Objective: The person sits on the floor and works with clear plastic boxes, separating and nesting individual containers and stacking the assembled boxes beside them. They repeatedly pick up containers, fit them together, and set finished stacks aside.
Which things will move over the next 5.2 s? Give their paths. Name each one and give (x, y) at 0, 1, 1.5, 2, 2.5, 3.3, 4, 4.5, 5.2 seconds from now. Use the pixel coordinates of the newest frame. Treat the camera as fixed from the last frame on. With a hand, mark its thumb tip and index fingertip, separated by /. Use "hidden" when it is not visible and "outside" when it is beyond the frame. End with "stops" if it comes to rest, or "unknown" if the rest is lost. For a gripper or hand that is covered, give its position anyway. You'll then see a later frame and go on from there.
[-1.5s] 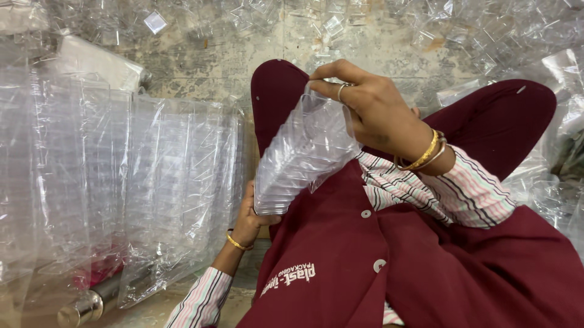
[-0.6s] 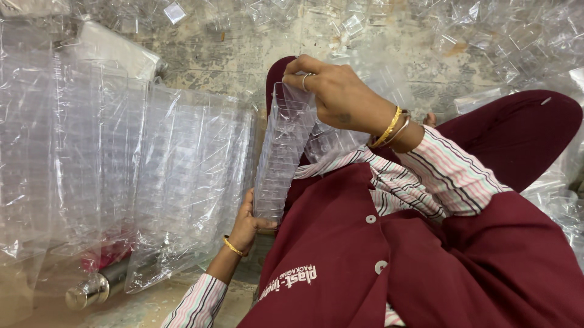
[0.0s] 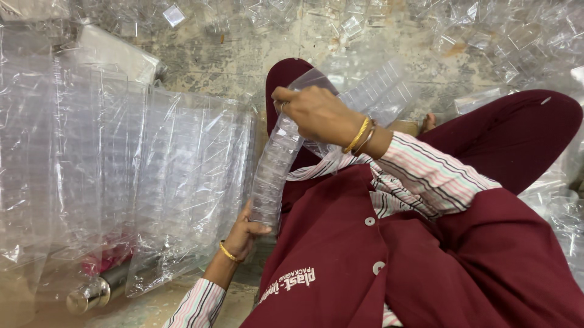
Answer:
long stack of clear plastic boxes: (278, 157) (269, 145) (277, 125) (289, 114) (306, 100) (306, 100) hidden hidden hidden
clear plastic bag of boxes: (347, 105) (339, 99) (332, 101) (329, 102) (333, 113) (315, 119) (153, 139) (135, 168) (165, 155)
left hand: (267, 230)/(267, 197) (232, 190)/(259, 178) (231, 181)/(259, 172) (238, 171)/(257, 163) (269, 144)/(251, 133) (262, 149)/(232, 133) (90, 209)/(80, 211) (120, 244)/(103, 231) (288, 120)/(271, 101)
right hand: (299, 116)/(284, 109) (291, 137)/(279, 129) (288, 159)/(257, 141) (278, 175)/(251, 139) (280, 180)/(257, 169) (259, 209)/(224, 192) (280, 199)/(242, 199) (284, 196)/(253, 196) (320, 145)/(299, 139)

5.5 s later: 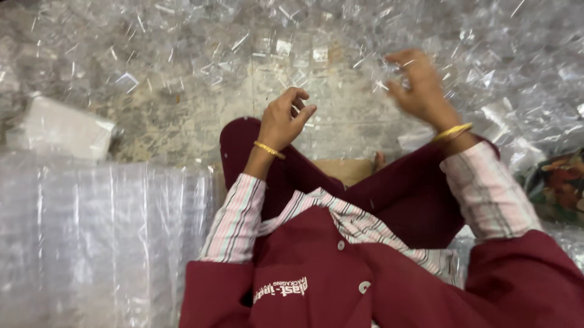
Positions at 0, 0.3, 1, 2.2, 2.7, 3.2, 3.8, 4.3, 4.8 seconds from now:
short stack of clear plastic boxes: hidden hidden (304, 97) (331, 130) (324, 125) (330, 123) (319, 120) (316, 119) (330, 128)
left hand: (311, 110)/(302, 99) (303, 95)/(295, 85) (309, 98)/(299, 86) (330, 118)/(330, 107) (329, 119)/(321, 98) (329, 119)/(325, 97) (316, 105)/(320, 98) (314, 103)/(310, 97) (328, 117)/(329, 102)
right hand: (388, 82)/(387, 62) (487, 15)/(545, 2) (343, 80)/(346, 57) (330, 144)/(342, 110) (323, 144)/(333, 111) (324, 140)/(340, 105) (332, 129)/(333, 132) (340, 121)/(343, 102) (326, 142)/(331, 114)

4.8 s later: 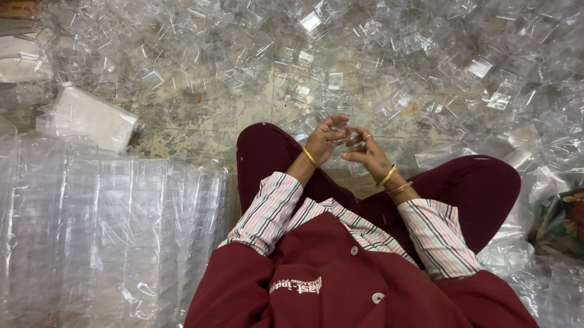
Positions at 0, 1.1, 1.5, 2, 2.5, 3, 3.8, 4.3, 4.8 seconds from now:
short stack of clear plastic boxes: (347, 139) (372, 133) (359, 136) (370, 132) (368, 130) (361, 139) (366, 138) (356, 137) (375, 135)
left hand: (345, 129)/(348, 114) (325, 88)/(325, 84) (340, 99)/(349, 104) (348, 136)/(344, 101) (336, 90)/(333, 84) (355, 114)/(357, 103) (339, 111)/(336, 104) (358, 119)/(352, 99) (368, 165)/(373, 137)
right hand: (342, 154)/(349, 126) (360, 128)/(376, 109) (345, 144)/(367, 106) (359, 129)/(374, 104) (357, 130)/(372, 106) (358, 131)/(369, 110) (363, 124)/(368, 115) (345, 146)/(371, 120) (374, 120)/(380, 112)

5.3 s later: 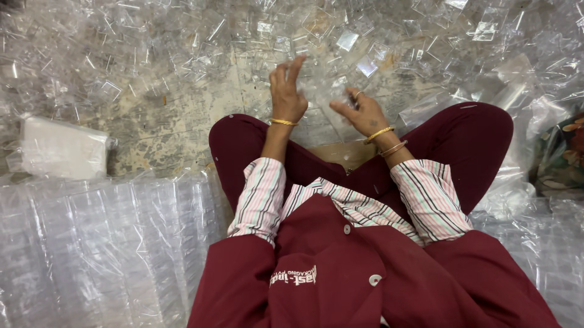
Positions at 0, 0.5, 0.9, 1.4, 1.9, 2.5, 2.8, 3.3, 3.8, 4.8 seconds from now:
short stack of clear plastic boxes: (328, 96) (323, 92) (330, 86) (250, 60) (178, 93) stops
short stack of clear plastic boxes: hidden hidden hidden hidden hidden hidden hidden hidden (323, 90) (334, 94)
left hand: (298, 93)/(310, 58) (314, 87)/(293, 56) (330, 99)/(327, 71) (266, 74)/(264, 68) (195, 86)/(154, 94) (222, 88)/(186, 73) (310, 121)/(296, 82) (312, 116)/(326, 79) (328, 98)/(318, 79) (333, 88)/(332, 66)
right hand: (332, 102)/(344, 88) (329, 110)/(339, 71) (332, 106)/(347, 70) (338, 100)/(357, 66) (338, 98)/(348, 73) (358, 61)/(371, 37) (410, 30)/(464, 9) (356, 90)/(371, 42) (337, 94)/(339, 44) (331, 115)/(338, 63)

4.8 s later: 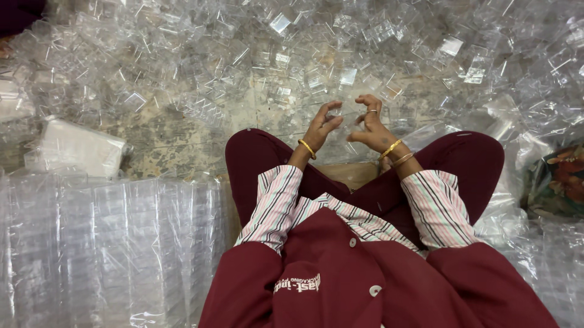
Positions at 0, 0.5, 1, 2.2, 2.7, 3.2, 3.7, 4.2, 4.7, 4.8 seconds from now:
short stack of clear plastic boxes: (345, 118) (348, 118) (345, 112) (339, 116) (333, 118) (338, 111) (345, 108) (337, 119) (341, 100) (342, 100)
left hand: (345, 113)/(344, 95) (347, 125)/(347, 100) (331, 115)/(335, 96) (328, 101)/(326, 102) (324, 99)/(326, 96) (320, 89)/(309, 82) (313, 103)/(297, 74) (321, 91)/(306, 77) (346, 99)/(338, 79) (347, 101)/(341, 81)
right hand: (342, 137)/(351, 92) (337, 122)/(356, 85) (346, 127)/(346, 89) (334, 121)/(335, 92) (325, 127)/(329, 89) (329, 116)/(335, 79) (341, 102)/(345, 78) (333, 100)/(335, 91) (338, 95)/(346, 77) (342, 93)/(349, 76)

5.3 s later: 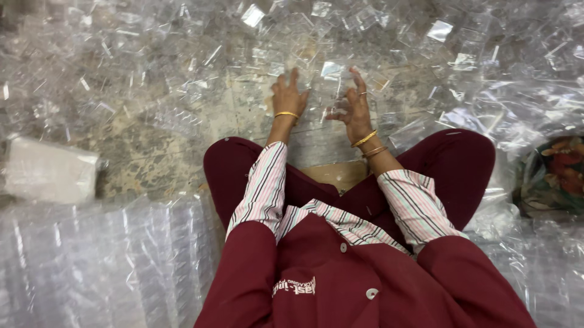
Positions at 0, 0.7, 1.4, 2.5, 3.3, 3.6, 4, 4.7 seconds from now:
short stack of clear plastic boxes: (175, 118) (175, 118) (175, 118) (175, 118) (178, 112) (182, 113) (171, 104) (218, 122)
short stack of clear plastic boxes: (338, 100) (317, 95) (333, 91) (319, 92) (335, 79) (330, 80) (317, 100) (287, 145)
left hand: (309, 86)/(295, 61) (296, 96)/(314, 76) (329, 123)/(324, 93) (326, 99)/(298, 69) (191, 105)/(145, 114) (205, 106)/(162, 104) (189, 100)/(158, 99) (212, 162)/(149, 113)
right hand: (349, 79)/(352, 58) (314, 110)/(328, 73) (332, 84)/(330, 70) (320, 100)/(330, 64) (337, 90)/(347, 58) (334, 90)/(344, 59) (317, 109)/(324, 73) (305, 159)/(305, 132)

